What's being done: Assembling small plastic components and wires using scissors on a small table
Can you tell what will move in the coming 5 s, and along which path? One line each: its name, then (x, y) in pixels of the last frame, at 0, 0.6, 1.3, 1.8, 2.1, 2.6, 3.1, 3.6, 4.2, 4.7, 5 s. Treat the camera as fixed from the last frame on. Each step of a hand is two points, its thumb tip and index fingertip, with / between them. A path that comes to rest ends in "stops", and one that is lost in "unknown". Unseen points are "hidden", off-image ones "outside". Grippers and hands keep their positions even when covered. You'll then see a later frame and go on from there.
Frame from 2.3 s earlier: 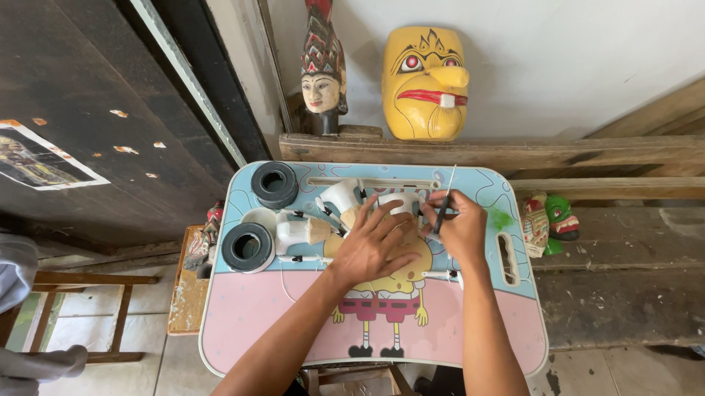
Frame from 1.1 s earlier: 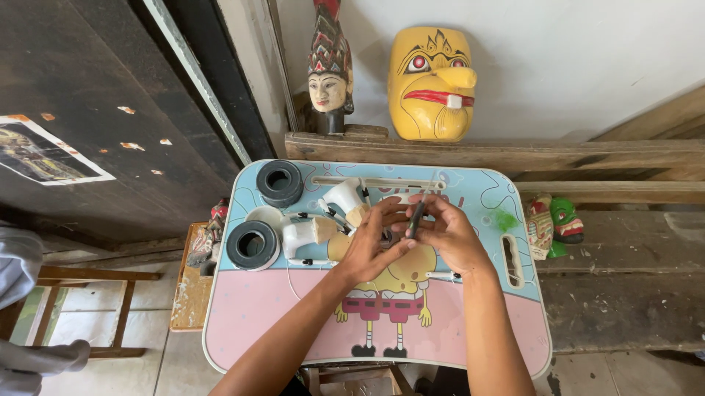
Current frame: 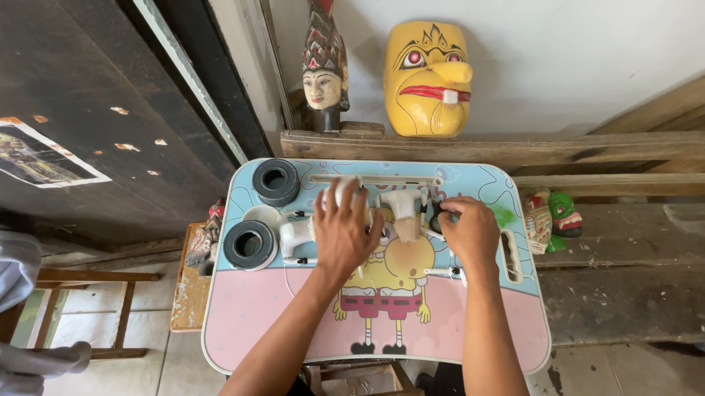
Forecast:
black-handled scissors: (434, 209) (455, 221) stops
white and tan puppet torso: (300, 234) (318, 236) (363, 266) stops
white and tan puppet torso: (344, 198) (348, 205) (367, 214) (369, 206) stops
black thread spool: (275, 181) (275, 181) (275, 181) (275, 181) (275, 181) (282, 184) (305, 201) (305, 201) (305, 201) (311, 208) (304, 211)
left hand: (377, 208)/(366, 190) (399, 225)/(375, 195) (355, 207)/(355, 196) (295, 230)/(315, 228) (300, 231)/(307, 232) (318, 229)/(325, 225) (381, 219)/(384, 225) (385, 219)/(388, 226) (388, 221)/(388, 216) (368, 215)/(369, 214) (366, 210)/(364, 209)
right hand: (449, 215)/(441, 208) (405, 220)/(406, 189) (402, 218)/(402, 194) (404, 217)/(404, 195) (406, 217)/(403, 196) (404, 216)/(402, 199) (387, 226)/(387, 212) (394, 219)/(390, 218) (392, 220)/(386, 214) (414, 208)/(411, 206) (415, 205)/(414, 205)

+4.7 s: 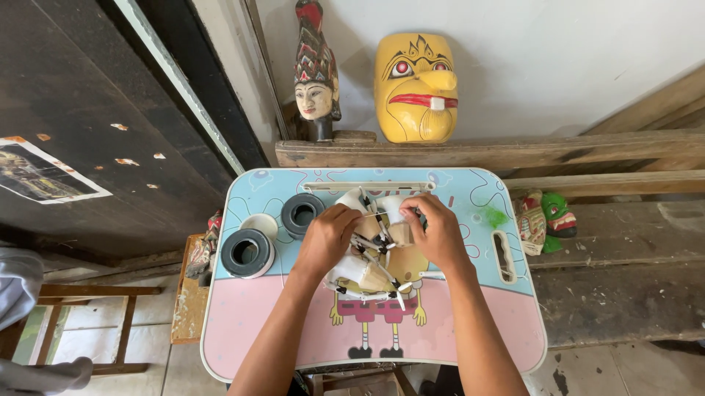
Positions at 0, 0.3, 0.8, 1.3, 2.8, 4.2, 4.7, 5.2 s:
thin white string: (378, 213) (378, 211) (375, 210) (383, 207) (380, 221) (393, 205) stops
left hand: (360, 220)/(361, 218) (357, 215)/(356, 214) (332, 214)/(339, 207) (356, 219)/(361, 209) (325, 219)/(340, 204) (358, 207)/(362, 204) stops
right hand: (404, 210)/(401, 209) (405, 208)/(404, 208) (409, 205)/(409, 204) (408, 206)/(406, 207) (401, 216)/(396, 231) (428, 199)/(424, 201) (439, 195)/(434, 197) (441, 195)/(437, 196)

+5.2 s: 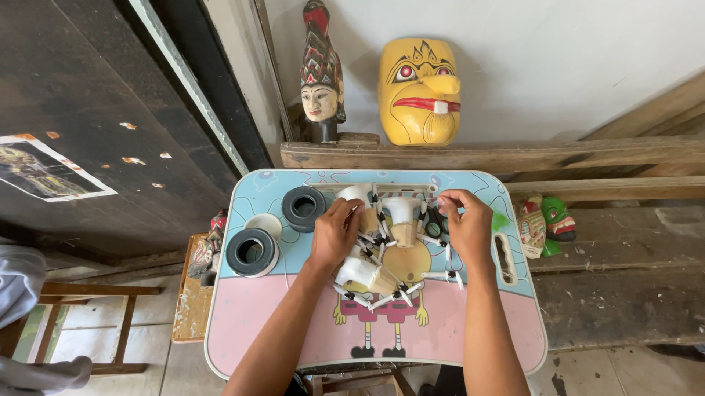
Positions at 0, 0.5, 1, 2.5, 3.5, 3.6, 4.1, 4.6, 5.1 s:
thin white string: (399, 204) (399, 203) (400, 202) (402, 204) (382, 217) (382, 216) (384, 213) (385, 218) (389, 210)
left hand: (360, 207)/(363, 205) (360, 207)/(362, 206) (357, 207)/(358, 204) (361, 207)/(364, 208) (374, 214)/(372, 209) (375, 217)/(372, 207) (379, 228)/(378, 218) (382, 221)/(384, 218) (376, 213)/(375, 210)
right hand: (444, 197)/(440, 198) (445, 197)/(443, 199) (447, 199)/(444, 201) (449, 195)/(445, 195) (395, 219)/(386, 215) (398, 218)/(389, 212) (400, 212)/(392, 207) (393, 218)/(385, 213) (409, 211)/(400, 205)

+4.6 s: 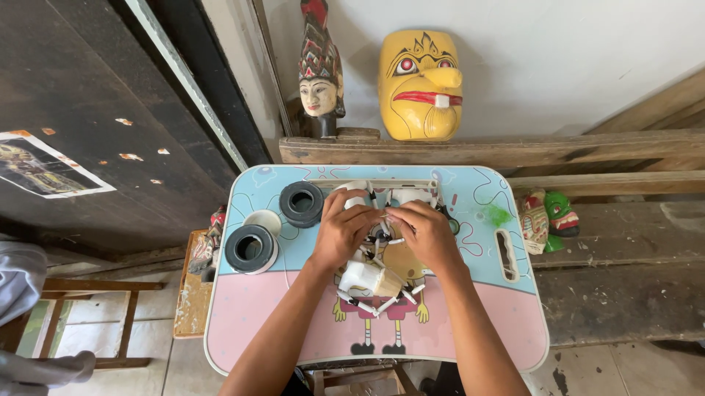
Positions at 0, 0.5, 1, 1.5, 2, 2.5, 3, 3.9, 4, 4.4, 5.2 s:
thin white string: (384, 215) (389, 207) hidden hidden hidden (412, 216) (397, 217) (389, 214) (390, 213) (384, 214) (385, 216)
left hand: (382, 218)/(383, 215) (375, 210)/(375, 207) (379, 225)/(381, 234) (369, 242)/(352, 252) (387, 254)/(381, 253) (385, 241)/(389, 229) (393, 232)/(390, 210) (381, 214)/(381, 209) (380, 213)/(380, 209) (382, 214)/(383, 210) (383, 218)/(385, 216)
right hand: (393, 214)/(385, 209) (409, 207)/(400, 202) (460, 196)/(449, 188) (444, 246)/(436, 233) (438, 214)/(433, 211) (446, 200)/(447, 196) (415, 215)/(416, 211) (402, 220)/(394, 210) (401, 215)/(398, 207) (391, 215)/(386, 210) (389, 215)/(388, 214)

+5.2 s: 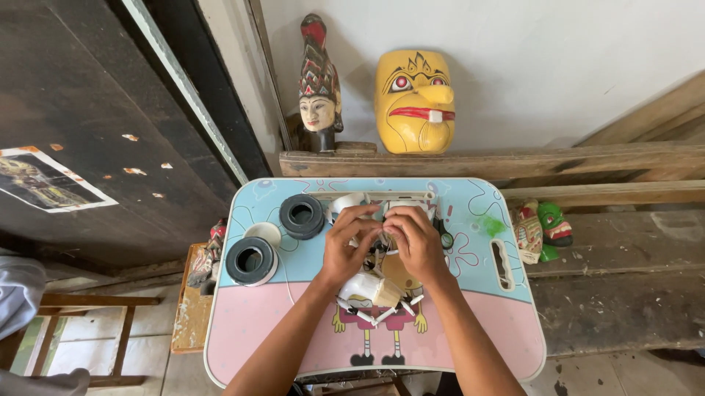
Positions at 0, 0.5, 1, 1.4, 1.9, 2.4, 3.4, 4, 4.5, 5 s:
white and tan puppet torso: (405, 212) (405, 212) (405, 212) (400, 214) (401, 219) (400, 229) (403, 232) stops
left hand: (380, 228)/(382, 226) (383, 229)/(385, 224) (375, 223)/(379, 224) (374, 223)/(377, 222) (373, 223)/(369, 234) (373, 221)/(375, 223) stops
right hand: (386, 225)/(385, 224) (391, 222)/(392, 214) (395, 221)/(388, 213) (397, 237)/(390, 233) (395, 230)/(388, 230) (391, 223)/(380, 215) (388, 224)/(381, 222) stops

